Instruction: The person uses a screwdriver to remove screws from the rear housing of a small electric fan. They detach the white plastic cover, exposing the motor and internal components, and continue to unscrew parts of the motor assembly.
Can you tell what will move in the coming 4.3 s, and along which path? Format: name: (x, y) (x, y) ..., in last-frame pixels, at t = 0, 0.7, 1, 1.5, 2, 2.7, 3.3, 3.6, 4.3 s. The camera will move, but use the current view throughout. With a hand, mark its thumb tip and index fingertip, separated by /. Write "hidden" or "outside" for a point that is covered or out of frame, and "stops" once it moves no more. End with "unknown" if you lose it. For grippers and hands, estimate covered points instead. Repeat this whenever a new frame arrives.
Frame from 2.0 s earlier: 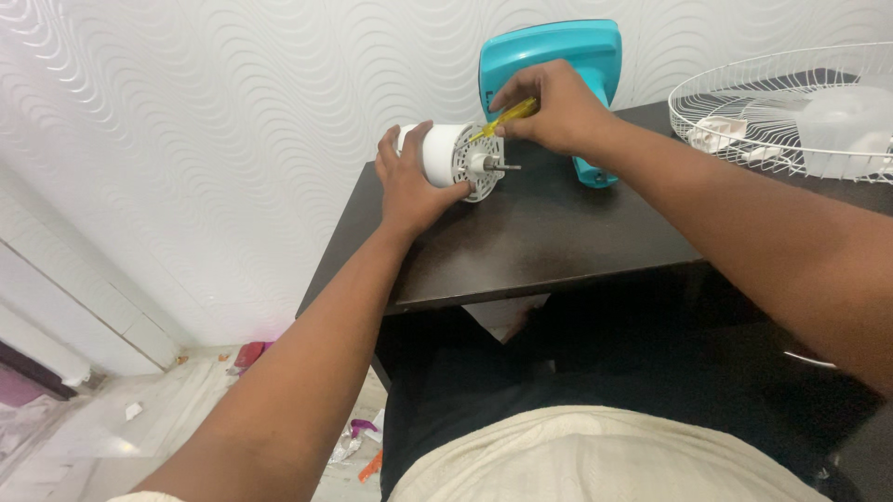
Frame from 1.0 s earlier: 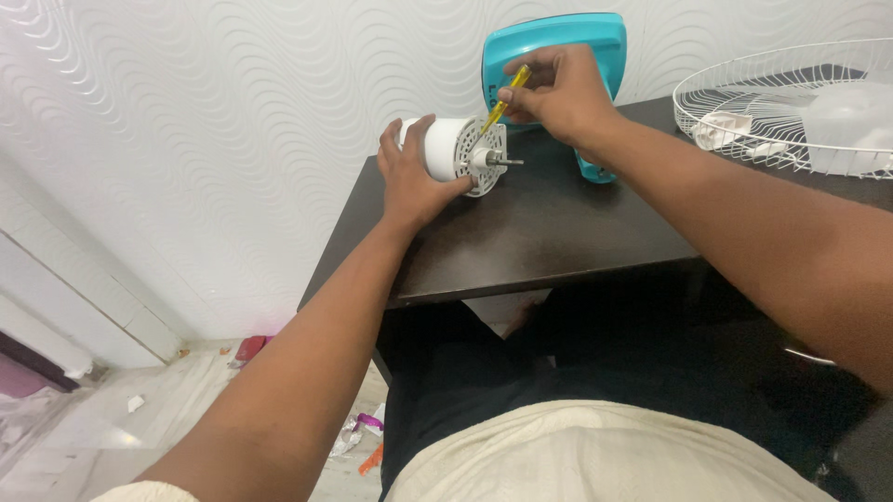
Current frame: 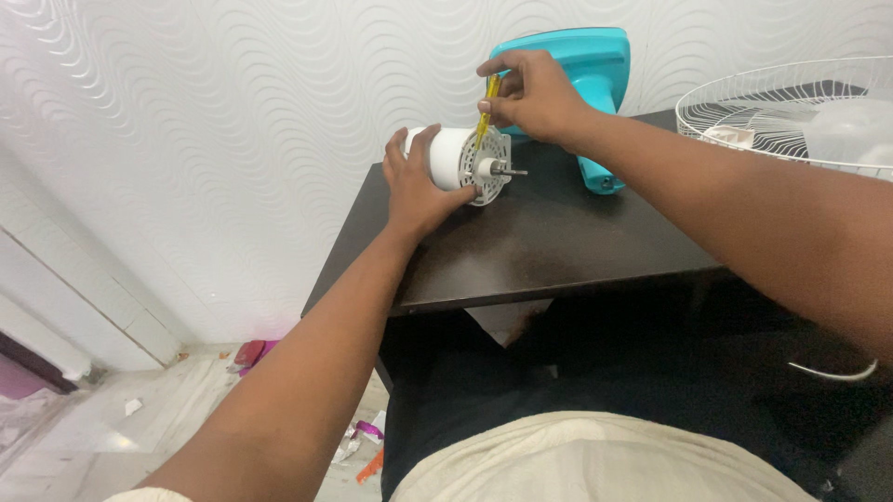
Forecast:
yellow screwdriver: (487, 110) (480, 109) (480, 110) (487, 164) (482, 163) (484, 170) (483, 174) (481, 178) (665, 100)
right hand: (484, 103)/(482, 76) (473, 98)/(471, 71) (471, 90)/(460, 68) (477, 180)/(484, 162) (478, 176)/(476, 159) (485, 178)/(485, 161) (483, 180)/(486, 167) (476, 186)/(485, 159) (655, 129)/(655, 115)

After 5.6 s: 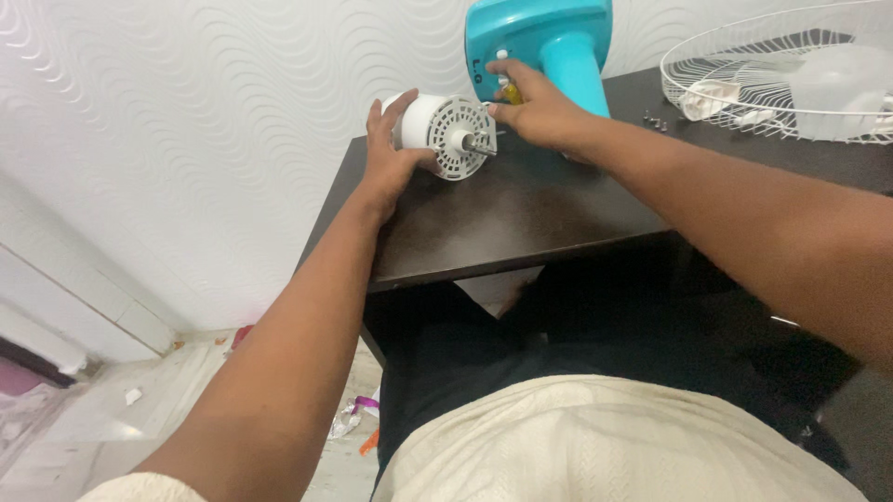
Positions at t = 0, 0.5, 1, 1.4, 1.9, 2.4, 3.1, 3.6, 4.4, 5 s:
yellow screwdriver: (512, 93) (499, 127) (498, 132) (504, 125) (476, 140) (470, 123) (460, 98) (411, 106) (425, 98) (476, 87)
white perforated round cover: (459, 139) (448, 141) (448, 143) (454, 140) (453, 139) (444, 124) (440, 149) (440, 151) (451, 140) (449, 146)
white cylindrical motor housing: (417, 121) (422, 104) (419, 107) (411, 115) (415, 117) (410, 104) (402, 112) (398, 116) (408, 110) (419, 108)
left hand: (432, 166)/(413, 93) (417, 128)/(407, 118) (437, 128)/(415, 115) (393, 117)/(398, 131) (399, 141)/(394, 119) (395, 115)/(401, 114) (399, 121)/(409, 104) (398, 119)/(396, 104) (421, 118)/(410, 86) (420, 122)/(413, 96)
right hand: (488, 108)/(487, 74) (480, 138)/(481, 109) (480, 142)/(484, 112) (490, 135)/(492, 99) (450, 191)/(454, 87) (429, 170)/(467, 80) (430, 138)/(433, 99) (416, 143)/(408, 103) (432, 127)/(422, 111) (450, 120)/(445, 92)

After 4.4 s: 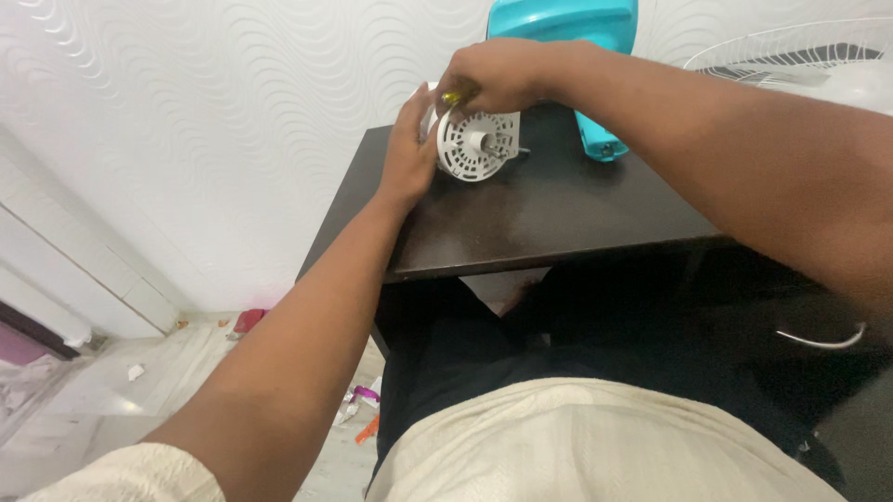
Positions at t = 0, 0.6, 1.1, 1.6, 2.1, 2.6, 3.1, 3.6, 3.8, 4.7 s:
yellow screwdriver: (452, 98) (505, 88) (542, 125) (511, 158) (518, 148) (526, 165) (839, 16) (808, 86) (803, 41) (504, 174)
white perforated round cover: (476, 141) (472, 146) (474, 153) (479, 149) (488, 151) (492, 169) (798, 38) (778, 90) (795, 98) (795, 98)
white cylindrical motor housing: (434, 109) (445, 107) (453, 109) (452, 103) (445, 104) (438, 111) (452, 113) (450, 112) (444, 111) (439, 114)
metal fan motor: hidden hidden hidden hidden hidden (465, 124) (469, 145) (467, 145) stops
left hand: (447, 117)/(438, 85) (445, 121)/(440, 95) (431, 100)/(429, 120) (483, 130)/(448, 138) (461, 110)/(458, 138) (445, 115)/(446, 105) (449, 120)/(448, 100) (446, 118)/(441, 100) (427, 120)/(427, 98) (405, 111)/(406, 91)
right hand: (458, 126)/(448, 110) (476, 120)/(473, 92) (495, 138)/(522, 129) (478, 181)/(493, 163) (480, 178)/(508, 117) (507, 183)/(501, 164) (788, 44)/(820, 24) (808, 116)/(809, 73) (783, 78)/(789, 42) (477, 188)/(489, 174)

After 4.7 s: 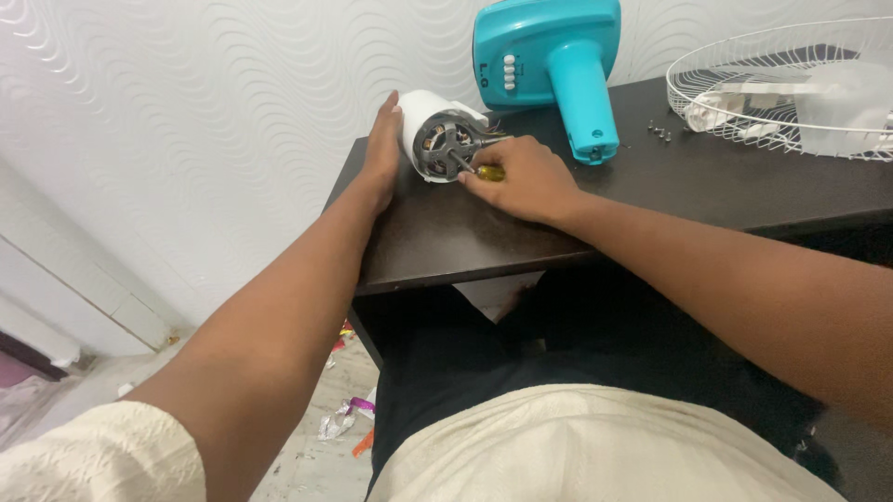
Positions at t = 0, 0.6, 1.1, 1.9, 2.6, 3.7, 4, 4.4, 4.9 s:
yellow screwdriver: (490, 173) (520, 143) (519, 150) (520, 148) (524, 144) (520, 153) (529, 146) (536, 141) (540, 139)
white cylindrical motor housing: (426, 114) (435, 144) (450, 143) (454, 143) (457, 144) (450, 144) (453, 145) (466, 140) (454, 138)
metal fan motor: (448, 145) (484, 141) hidden hidden hidden (503, 143) (508, 144) stops
left hand: (392, 112)/(392, 93) (390, 111)/(404, 108) (432, 164)/(408, 110) (428, 162)/(413, 116) (434, 159)/(415, 113) (410, 159)/(405, 111) (417, 155)/(412, 117) (432, 160)/(420, 110) (418, 141)/(401, 107)
right hand: (463, 186)/(476, 173) (497, 143)/(510, 134) (492, 150)/(508, 138) (496, 147)/(511, 144) (499, 146)/(514, 146) (511, 152)/(520, 156) (512, 145)/(526, 155) (523, 138)/(531, 141) (520, 134)/(527, 153)

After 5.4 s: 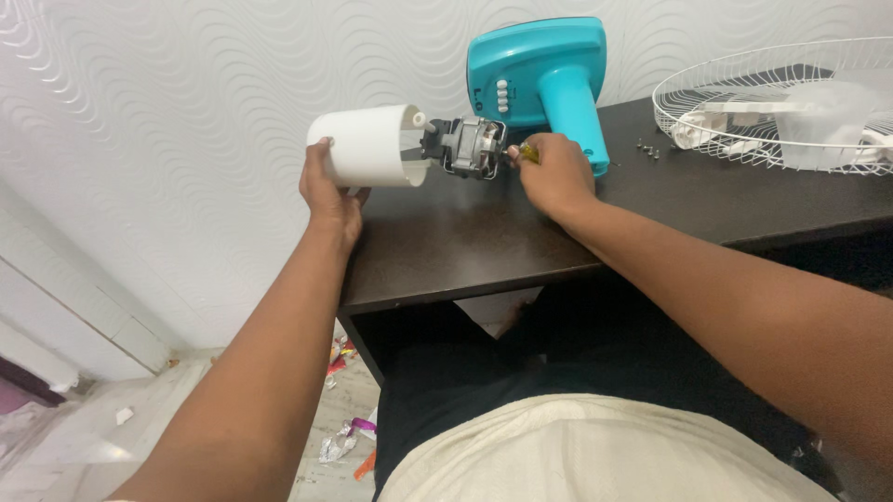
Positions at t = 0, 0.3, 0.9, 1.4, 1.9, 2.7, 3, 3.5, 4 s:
yellow screwdriver: (529, 153) (524, 159) (538, 113) (727, 21) (714, 46) (695, 80) (547, 168) (541, 172) (545, 161)
white cylindrical motor housing: (367, 146) (345, 138) (382, 94) (628, 56) outside outside hidden hidden hidden
metal fan motor: (467, 146) (472, 163) (473, 167) (473, 167) (473, 167) (466, 163) (470, 163) (470, 163) (456, 160)
left hand: (325, 139)/(326, 140) (296, 151)/(308, 154) (319, 103)/(345, 99) (503, 81)/(499, 63) (467, 154)/(450, 115) (436, 164)/(421, 131) (432, 157)/(425, 154) (431, 150)/(420, 150) (403, 125)/(402, 138)
right hand: (511, 148)/(520, 163) (510, 158)/(523, 160) (504, 127)/(525, 114) (697, 41)/(684, 21) outside (657, 105)/(690, 103) (521, 178)/(532, 161) (533, 176)/(535, 167) (526, 152)/(534, 150)

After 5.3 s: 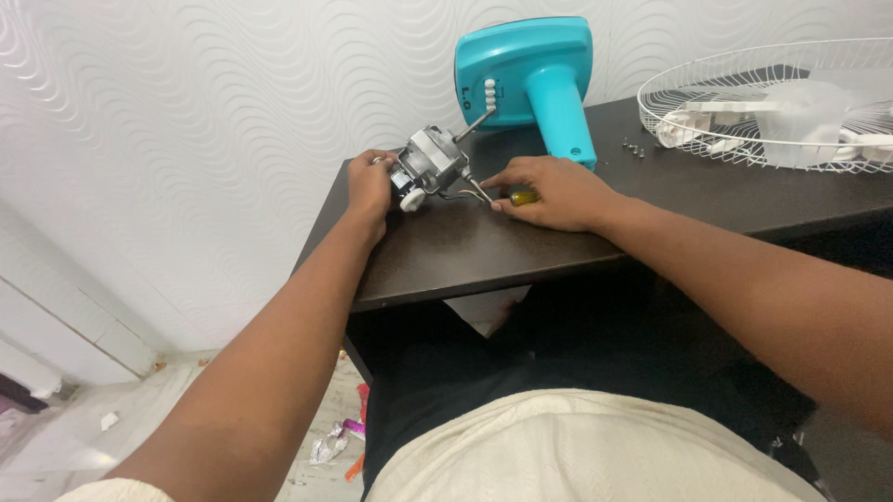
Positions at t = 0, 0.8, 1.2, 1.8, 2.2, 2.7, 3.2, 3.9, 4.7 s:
yellow screwdriver: (522, 198) (525, 184) (534, 153) (511, 152) (495, 141) (470, 145) (462, 145) (470, 134) (457, 137)
metal fan motor: (428, 163) (465, 154) (460, 158) (453, 154) (453, 153) (452, 155) (450, 158) (448, 155) (444, 152)
left hand: (388, 159)/(400, 160) (458, 185)/(443, 137) (448, 194)/(437, 132) (444, 168)/(432, 144) (443, 170)/(435, 142) (444, 171)/(434, 141) (442, 172)/(436, 138) (442, 172)/(430, 128) (437, 170)/(429, 132)
right hand: (493, 210)/(484, 188) (512, 199)/(504, 182) (511, 156)/(515, 156) (498, 151)/(502, 145) (476, 143)/(476, 137) (469, 139)/(475, 146) (463, 144)/(468, 137) (460, 146)/(462, 138) (457, 137)/(472, 135)

